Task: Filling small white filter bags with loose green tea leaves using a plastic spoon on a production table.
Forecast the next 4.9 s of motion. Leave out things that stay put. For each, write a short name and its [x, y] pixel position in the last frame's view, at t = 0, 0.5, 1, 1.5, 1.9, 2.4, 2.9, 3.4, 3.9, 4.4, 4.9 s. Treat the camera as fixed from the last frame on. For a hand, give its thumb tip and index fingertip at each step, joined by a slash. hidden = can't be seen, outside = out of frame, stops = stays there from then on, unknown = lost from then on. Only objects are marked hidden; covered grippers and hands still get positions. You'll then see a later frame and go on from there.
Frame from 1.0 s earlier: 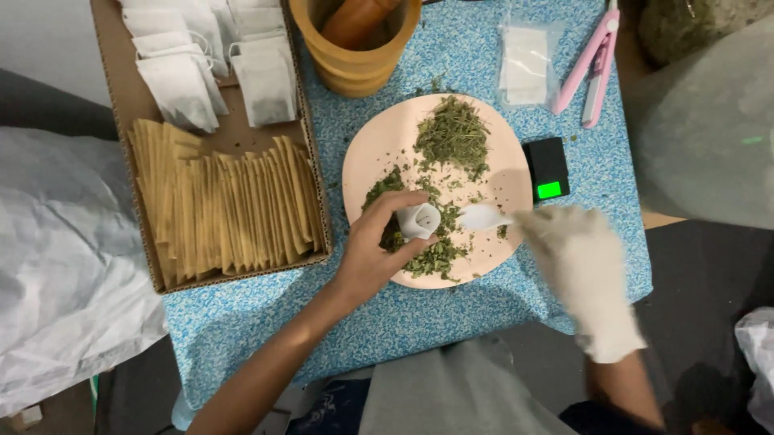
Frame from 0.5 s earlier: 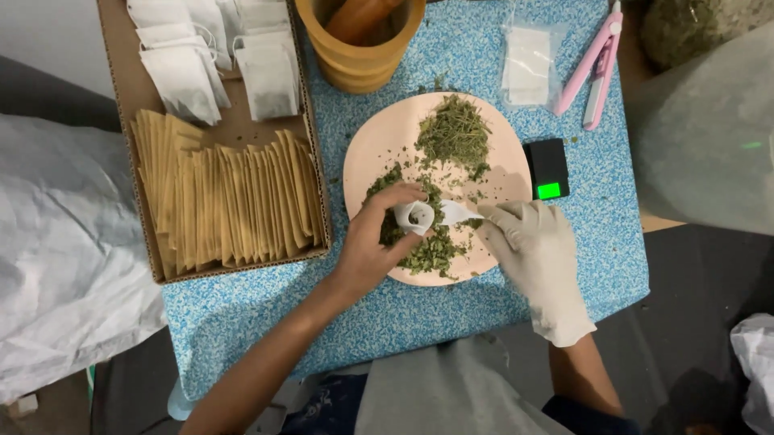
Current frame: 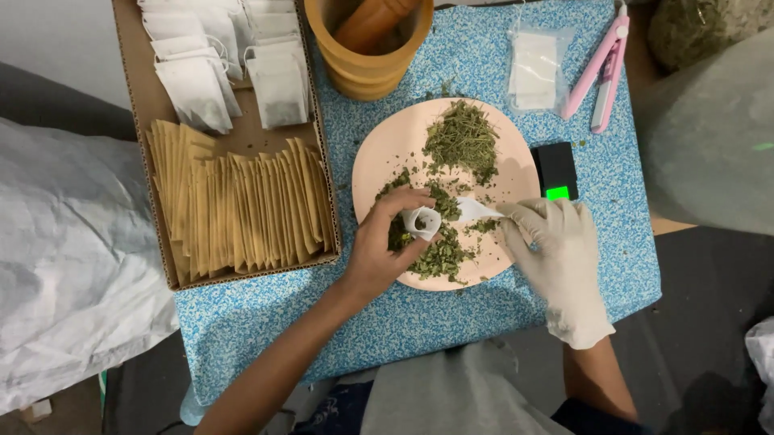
white plastic spoon: [479, 210] [472, 213] [486, 204] [463, 210] [459, 214] [444, 216] [450, 217] [497, 259] [486, 234] [472, 269] [472, 240]
left hand: [435, 233]/[423, 203] [437, 236]/[421, 202] [431, 234]/[412, 188] [429, 239]/[411, 183] [431, 241]/[421, 195] [433, 242]/[420, 195] [430, 237]/[426, 193] [434, 232]/[417, 184] [437, 234]/[422, 189] stops
right hand: [506, 216]/[501, 214] [502, 218]/[500, 223] [518, 209]/[519, 210] [501, 210]/[492, 200] [504, 206]/[478, 192] [524, 209]/[481, 205] [535, 235]/[483, 210] [522, 270]/[526, 260] [511, 249]/[512, 245] [498, 280]/[495, 277] [491, 250]/[494, 247]

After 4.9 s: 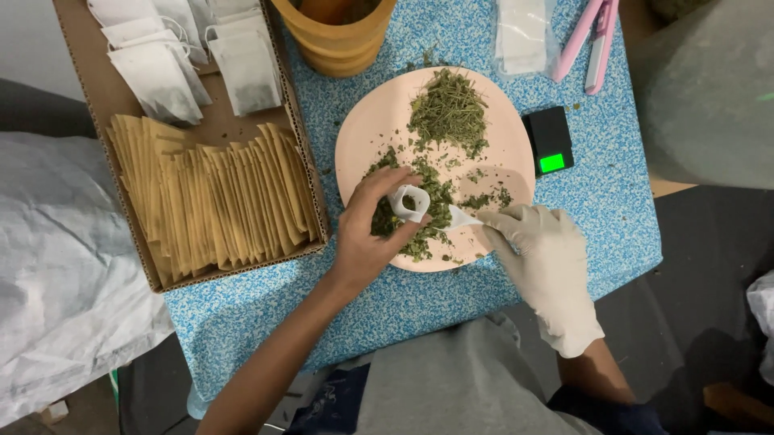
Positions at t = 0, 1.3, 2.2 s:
white plastic spoon: [464, 217] [464, 194] [453, 188]
left hand: [426, 213]/[407, 167] [426, 221]/[392, 159] [426, 224]/[387, 159]
right hand: [485, 227]/[487, 223] [492, 203]/[494, 208] [493, 197]/[488, 183]

